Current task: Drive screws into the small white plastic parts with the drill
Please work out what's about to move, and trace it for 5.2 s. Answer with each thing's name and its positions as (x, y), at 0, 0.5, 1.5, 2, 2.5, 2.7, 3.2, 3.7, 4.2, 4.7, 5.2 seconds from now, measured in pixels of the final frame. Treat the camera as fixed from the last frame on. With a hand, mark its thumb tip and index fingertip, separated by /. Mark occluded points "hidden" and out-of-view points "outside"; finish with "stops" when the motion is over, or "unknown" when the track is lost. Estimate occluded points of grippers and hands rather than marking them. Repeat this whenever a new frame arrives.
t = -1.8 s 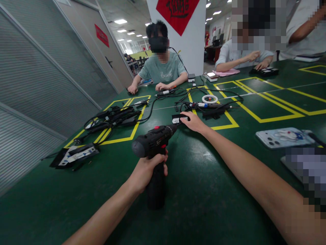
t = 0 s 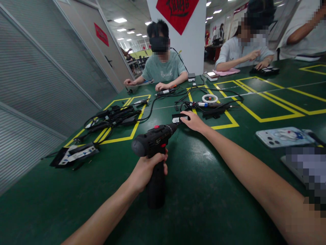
black cordless drill: (155, 149) (155, 149) (155, 149) (155, 149) (155, 148) (156, 149) (156, 148) (156, 148) (158, 148) (156, 150) (175, 168)
left hand: (167, 154)/(168, 152) (167, 155)/(168, 153) (166, 154)/(168, 153) (166, 154)/(168, 152) (166, 154)/(168, 153) (166, 154)/(168, 153) (167, 154)/(168, 153) (167, 155)/(168, 153) (168, 154)/(170, 150) (167, 157)/(169, 154) (174, 178)/(176, 160)

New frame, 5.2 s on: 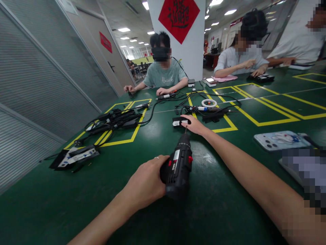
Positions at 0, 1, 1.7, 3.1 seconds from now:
black cordless drill: (176, 171) (187, 183) (183, 185) (183, 185)
left hand: (175, 179)/(177, 162) (178, 191)/(185, 163) (180, 128)/(182, 121) (182, 130)/(179, 116)
right hand: (182, 124)/(181, 116) (185, 120)/(181, 116) (184, 121)/(180, 117) (184, 117)/(177, 116)

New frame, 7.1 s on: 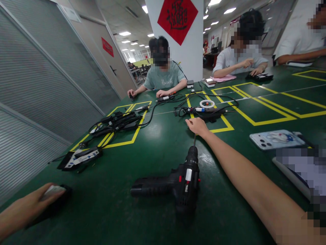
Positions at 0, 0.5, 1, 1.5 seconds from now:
right hand: (186, 120)/(189, 125) (187, 121)/(189, 126) (173, 129)/(166, 127) (162, 140)/(153, 132)

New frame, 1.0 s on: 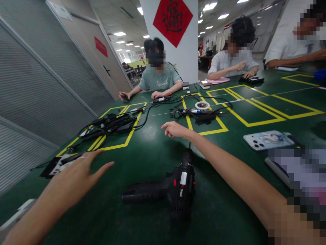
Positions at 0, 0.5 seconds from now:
left hand: (121, 159)/(114, 148) (162, 143)/(161, 140)
right hand: (168, 132)/(161, 129) (156, 143)/(147, 134)

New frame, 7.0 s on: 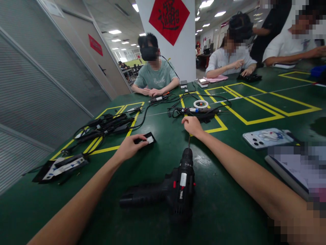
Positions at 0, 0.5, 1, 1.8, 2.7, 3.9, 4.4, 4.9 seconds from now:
black cordless drill: (173, 189) (173, 189) (173, 189) (173, 189) (173, 189) (169, 193) (127, 151) (143, 140)
small black box with white label: (146, 140) (168, 129) (167, 129) (171, 128) (173, 126) stops
left hand: (149, 142)/(148, 141) (169, 133)/(169, 132) (169, 132)/(168, 130) (173, 130)/(174, 129) (173, 128)/(171, 120) (156, 207)/(166, 175) (144, 159)/(144, 147) (153, 149)/(156, 135)
right hand: (186, 122)/(181, 123) (169, 134)/(168, 125) (170, 134)/(169, 125) (171, 133)/(172, 124) (174, 132)/(173, 120) (173, 127)/(173, 118) stops

